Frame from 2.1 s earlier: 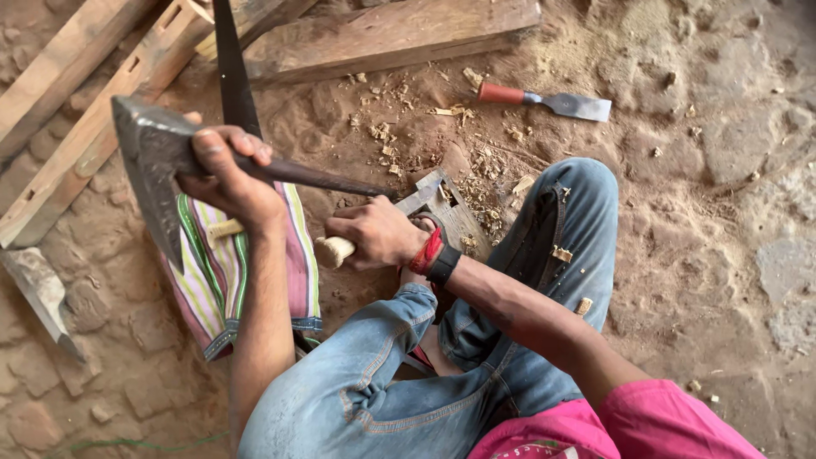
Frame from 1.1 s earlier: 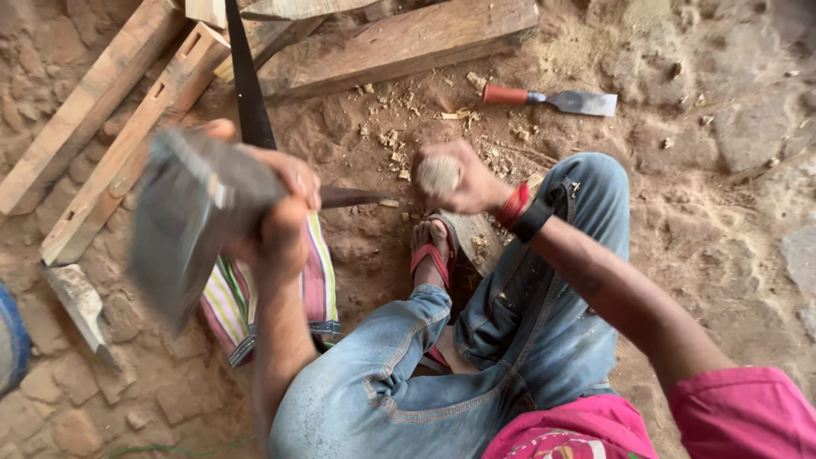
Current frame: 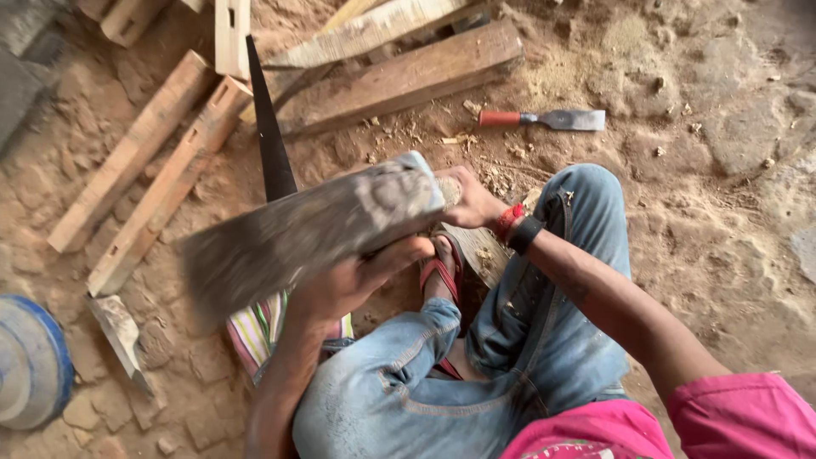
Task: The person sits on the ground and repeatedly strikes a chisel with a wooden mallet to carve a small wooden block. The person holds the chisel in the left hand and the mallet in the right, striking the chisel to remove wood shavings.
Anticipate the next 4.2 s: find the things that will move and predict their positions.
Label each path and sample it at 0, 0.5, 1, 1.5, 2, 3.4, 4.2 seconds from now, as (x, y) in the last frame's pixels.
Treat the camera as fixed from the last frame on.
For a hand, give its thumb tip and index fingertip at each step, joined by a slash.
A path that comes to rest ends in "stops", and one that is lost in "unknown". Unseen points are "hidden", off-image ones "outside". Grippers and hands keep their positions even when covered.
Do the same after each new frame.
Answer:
metal adze with dark handle: (325, 229) (368, 220) (338, 217) (325, 247) (326, 251) (292, 222) (340, 229)
long chisel with wooden handle: (451, 194) (435, 171) (419, 147) (412, 151) (411, 149) (510, 157) (488, 185)
left hand: (421, 250)/(416, 199) (439, 223)/(429, 194) (404, 220)/(406, 200) (392, 243)/(395, 209) (389, 237)/(390, 207) (364, 204)/(343, 176) (411, 218)/(404, 216)
right hand: (433, 218)/(430, 172) (441, 210)/(427, 176) (388, 128)/(390, 120) (367, 122)/(377, 112) (373, 126)/(385, 112) (500, 138)/(505, 139) (464, 195)/(474, 183)

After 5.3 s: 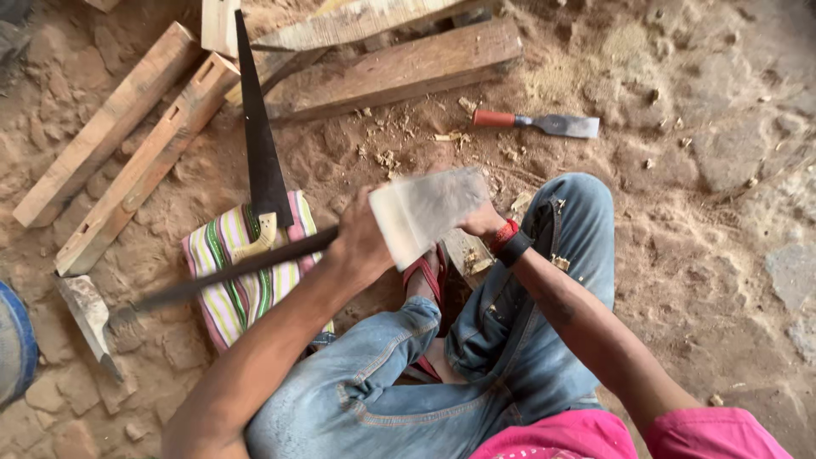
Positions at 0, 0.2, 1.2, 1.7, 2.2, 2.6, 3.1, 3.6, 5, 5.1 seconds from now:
metal adze with dark handle: (414, 214) (410, 182) (304, 209) (292, 232) (262, 202) (240, 218) (261, 222) (334, 297) (383, 239) (389, 216)
long chisel with wooden handle: hidden hidden (417, 132) (417, 132) (448, 131) (452, 165) (461, 182) hidden hidden hidden
left hand: (442, 226)/(421, 201) (451, 228)/(418, 207) (366, 204)/(370, 204) (322, 198)/(346, 194) (331, 186)/(325, 179) (305, 192)/(311, 194) (326, 203)/(322, 197) (407, 255)/(377, 220) (431, 239)/(421, 212) (436, 241)/(427, 214)
right hand: (436, 220)/(432, 174) (435, 215)/(429, 162) (365, 88)/(386, 93) (374, 102)/(397, 97) (434, 141)/(426, 126) (441, 180)/(436, 160) (438, 189)/(443, 190) (449, 245)/(434, 199) (444, 231)/(414, 202) (444, 237)/(425, 213)

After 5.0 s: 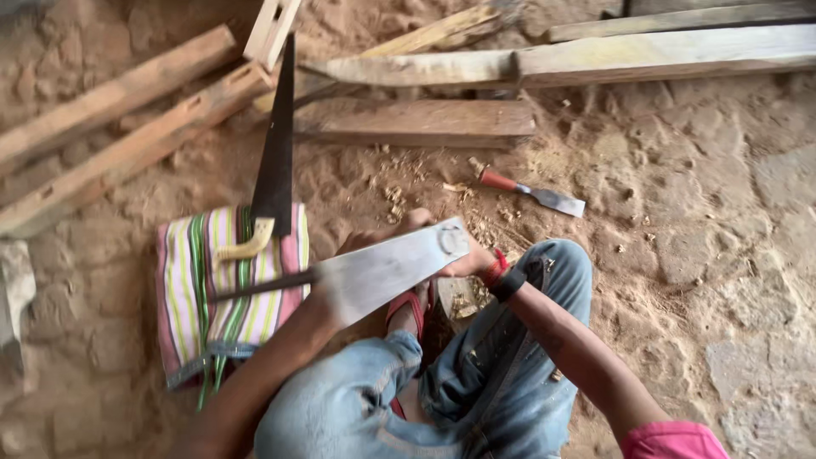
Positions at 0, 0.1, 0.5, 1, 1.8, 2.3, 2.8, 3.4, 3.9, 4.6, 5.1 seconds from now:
metal adze with dark handle: (389, 268) (400, 248) (345, 237) (297, 253) (316, 236) (302, 237) (298, 240) (290, 243) (282, 247) (273, 244) (268, 247)
long chisel with wooden handle: hidden hidden (428, 158) (469, 189) (487, 243) (510, 179) (474, 219) (474, 210) (474, 208) (485, 243) (485, 230)
left hand: (436, 276)/(429, 251) (441, 279)/(434, 254) (416, 251)/(420, 230) (380, 247)/(362, 225) (398, 232)/(381, 222) (385, 229)/(344, 183) (384, 233)/(344, 191) (374, 236)/(340, 197) (358, 240)/(340, 214) (341, 239)/(327, 199) (332, 238)/(319, 200)
right hand: (440, 274)/(415, 242) (437, 280)/(423, 255) (402, 148)/(409, 158) (438, 174)/(442, 172) (460, 260)/(459, 256) (501, 173)/(497, 146) (457, 229)/(459, 217) (472, 215)/(470, 197) (466, 211)/(463, 196) (471, 258)/(469, 234) (479, 234)/(478, 217)

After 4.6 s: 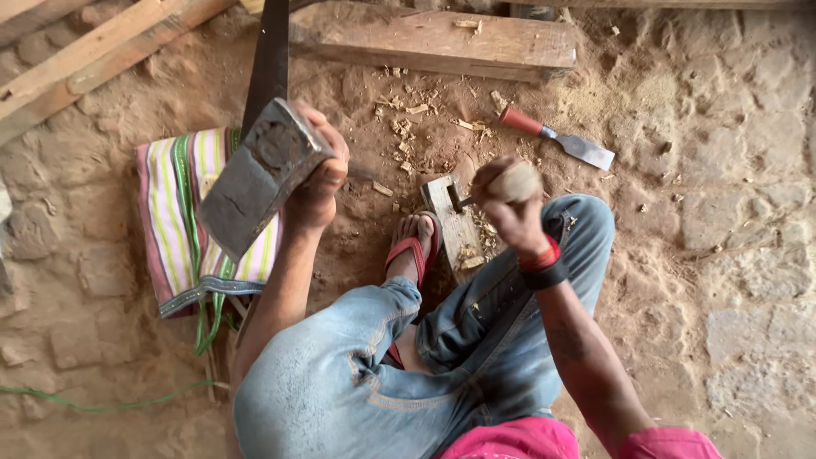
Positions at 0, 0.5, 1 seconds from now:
metal adze with dark handle: (264, 176) (257, 179) (247, 183)
long chisel with wooden handle: (500, 189) (504, 175) (502, 154)
left hand: (343, 176)/(328, 125) (333, 174)/(317, 126) (312, 179)/(299, 132)
right hand: (483, 204)/(484, 176) (496, 178)/(498, 159) (494, 153)/(499, 129)

